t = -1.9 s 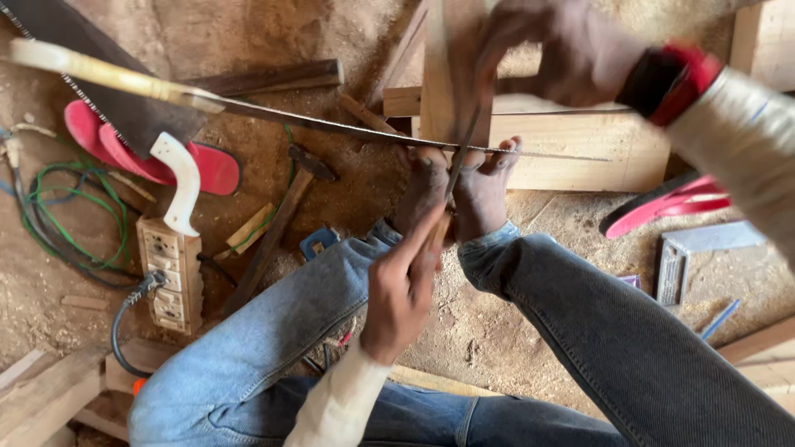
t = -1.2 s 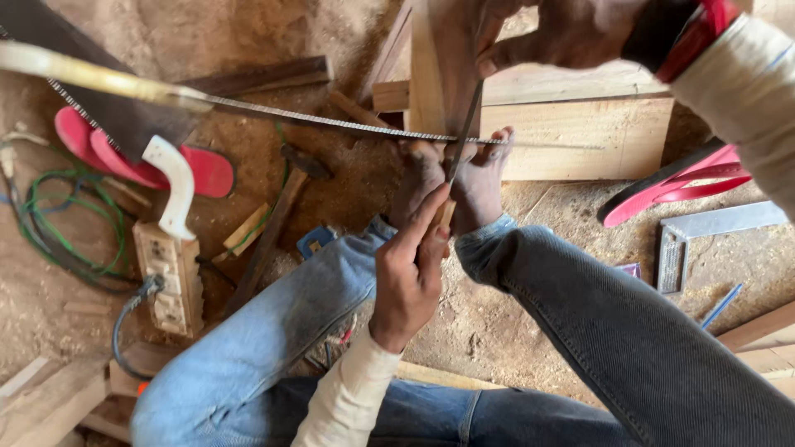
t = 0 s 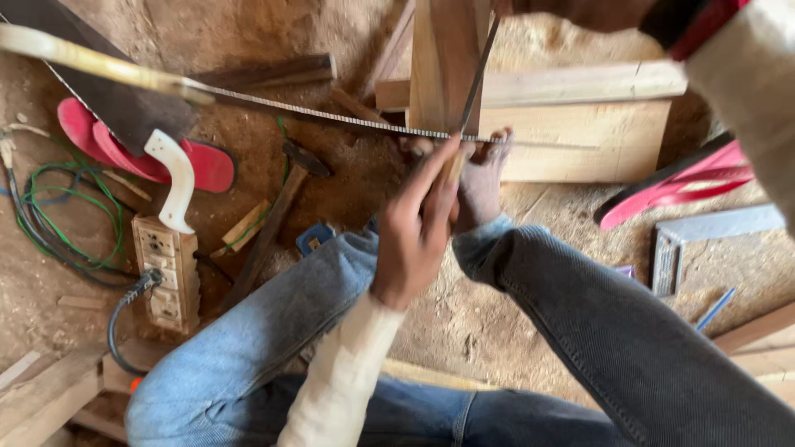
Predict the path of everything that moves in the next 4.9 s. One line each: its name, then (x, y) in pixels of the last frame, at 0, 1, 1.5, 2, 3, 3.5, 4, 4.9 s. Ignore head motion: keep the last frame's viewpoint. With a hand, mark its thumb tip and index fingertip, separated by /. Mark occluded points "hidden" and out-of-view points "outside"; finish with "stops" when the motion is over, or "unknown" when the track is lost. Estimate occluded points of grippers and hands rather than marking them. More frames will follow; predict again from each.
metal file with wooden handle: (463, 127) (450, 159) (441, 187) (426, 212) (415, 202) (425, 186) (439, 150) (434, 170)
left hand: (443, 197)/(448, 156) (429, 227)/(433, 192) (420, 249)/(421, 210) (406, 261)/(409, 219) (394, 269)/(399, 226) (403, 251)/(406, 211) (411, 229)/(415, 191) (410, 237)/(415, 202)
right hand: (429, 161)/(440, 133) (430, 182)/(443, 131) (445, 164)/(460, 132) (450, 155)/(456, 124) (432, 171)/(467, 135) (427, 180)/(473, 138) (430, 178)/(465, 130) (421, 192)/(467, 142)

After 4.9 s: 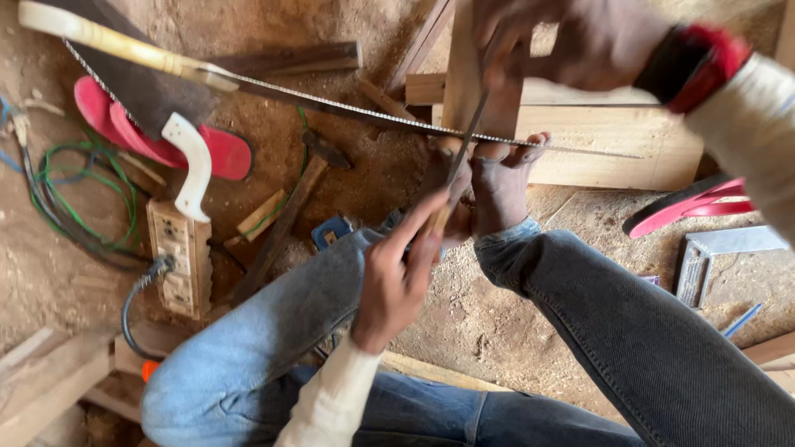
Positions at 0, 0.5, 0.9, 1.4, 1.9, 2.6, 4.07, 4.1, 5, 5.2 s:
metal file with wooden handle: (457, 166) (445, 188) (433, 195) (447, 159) (460, 140) (429, 197) (456, 127) (455, 127) (436, 174) (459, 113)
left hand: (431, 235)/(438, 200) (421, 248)/(428, 211) (412, 255)/(420, 217) (418, 232)/(428, 193) (426, 223)/(434, 185) (409, 251)/(417, 213) (425, 193)/(428, 161) (421, 200)/(425, 165) (413, 232)/(420, 193) (424, 202)/(429, 164)
right hand: (439, 187)/(493, 139) (458, 170)/(505, 137) (470, 167)/(468, 125) (463, 164)/(486, 141) (466, 165)/(494, 131) (476, 149)/(481, 134) (476, 156)/(479, 125) (474, 154)/(482, 129) (478, 159)/(497, 134) (473, 153)/(504, 132)

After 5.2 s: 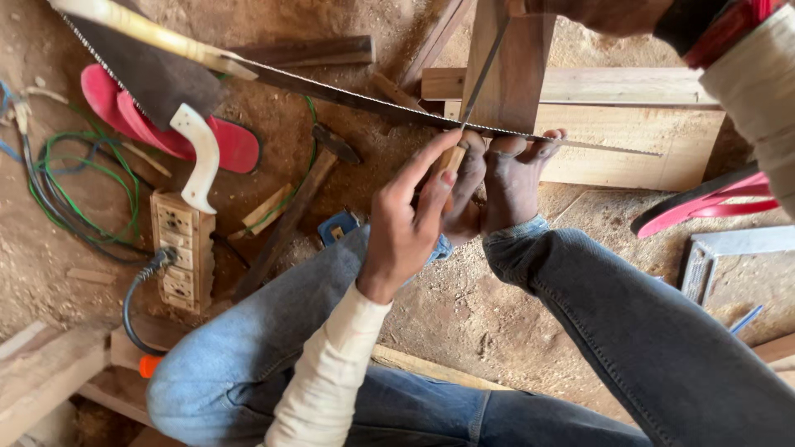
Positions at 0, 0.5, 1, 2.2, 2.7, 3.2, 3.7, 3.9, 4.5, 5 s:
metal file with wooden handle: (468, 112) (459, 128) (457, 133) (460, 124) (443, 156) (440, 187) (433, 211) (467, 147) (474, 145) (465, 176)
left hand: (433, 198)/(440, 161) (431, 200)/(437, 168) (430, 195)/(440, 160) (432, 190)/(440, 151) (418, 221)/(425, 184) (418, 243)/(427, 206) (415, 264)/(422, 223) (441, 214)/(448, 179) (450, 215)/(458, 179) (442, 239)/(452, 201)
right hand: (478, 154)/(512, 132) (470, 156)/(495, 138) (466, 162)/(512, 138) (472, 154)/(516, 136) (469, 161)/(511, 142) (475, 157)/(512, 135) (473, 159)/(509, 137) (458, 162)/(510, 140) (450, 172)/(506, 139) (455, 180)/(491, 132)

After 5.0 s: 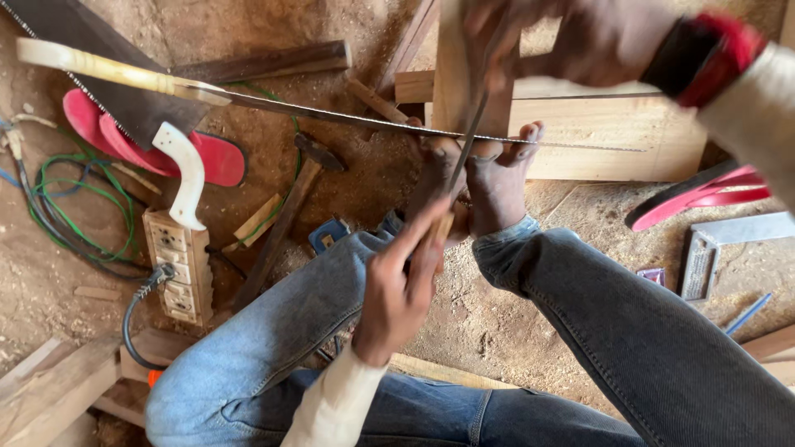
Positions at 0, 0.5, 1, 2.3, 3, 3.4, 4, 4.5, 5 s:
metal file with wooden handle: (456, 176) (446, 200) (437, 215) (466, 158) (482, 130) (461, 191) (470, 178) (467, 195) (449, 222)
left hand: (432, 245)/(440, 205) (426, 260)/(434, 220) (420, 271)/(425, 229) (445, 229)/(452, 192) (461, 204)/(468, 165) (442, 259)/(451, 222) (445, 251)/(452, 214) (446, 257)/(454, 217) (433, 283)/(440, 241)
right hand: (450, 179)/(481, 130) (460, 157)/(480, 125) (458, 154)/(470, 125) (439, 169)/(475, 130) (446, 149)/(468, 118) (454, 160)/(458, 127) (440, 159)/(461, 128) (445, 157)/(462, 133) (436, 160)/(447, 131)

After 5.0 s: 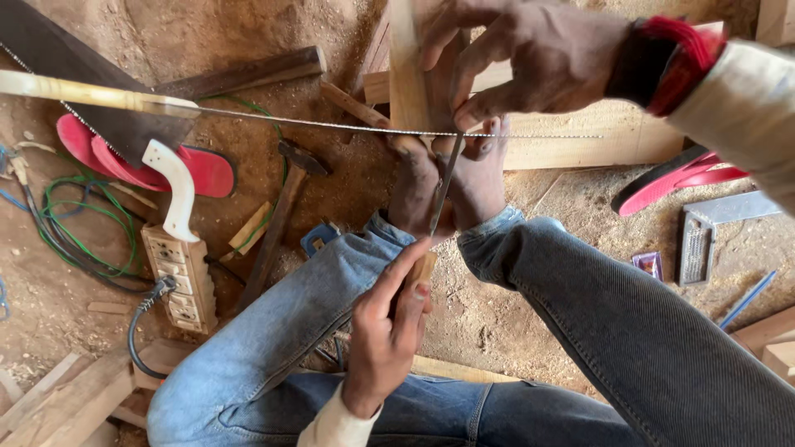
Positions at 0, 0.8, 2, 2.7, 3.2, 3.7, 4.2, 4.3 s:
metal file with wooden handle: (436, 219) (462, 146) (468, 129) (456, 156) (462, 126) (459, 152) (457, 139) (458, 125)
left hand: (419, 280)/(424, 238) (441, 225)/(444, 189) (450, 206)/(453, 169) (436, 233)/(439, 190) (438, 213)/(443, 175) (440, 229)/(441, 193) (435, 212)/(441, 178) (434, 205)/(439, 166)
right hand: (422, 157)/(431, 127) (430, 159)/(437, 126) (427, 146)/(472, 107) (418, 158)/(447, 119) (424, 157)/(441, 120) (427, 156)/(440, 123) (426, 161)/(428, 131) (435, 154)/(439, 124)

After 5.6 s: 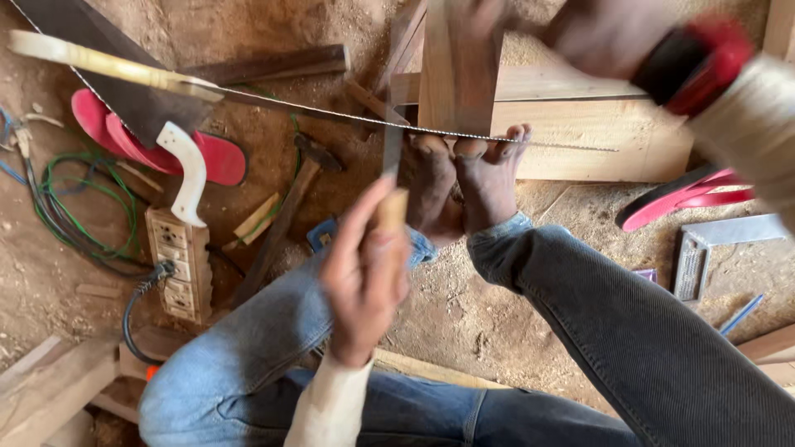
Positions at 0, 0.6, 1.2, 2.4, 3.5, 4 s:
metal file with wooden handle: (391, 155) (325, 216) (306, 227) (323, 215) (425, 217) (434, 224)
narrow hand saw with cream handle: (301, 109) (324, 106) (278, 105) (259, 98) (254, 92) (254, 92)
left hand: (391, 229)/(390, 184) (339, 273)/(329, 235) (328, 283)/(316, 243) (343, 272)/(332, 233) (409, 283)/(415, 240) (412, 275)/(420, 235)
right hand: (459, 153)/(460, 110) (367, 112)/(346, 80) (316, 115)/(291, 77) (315, 110)/(276, 67) (438, 139)/(459, 95) (469, 160)/(489, 111)

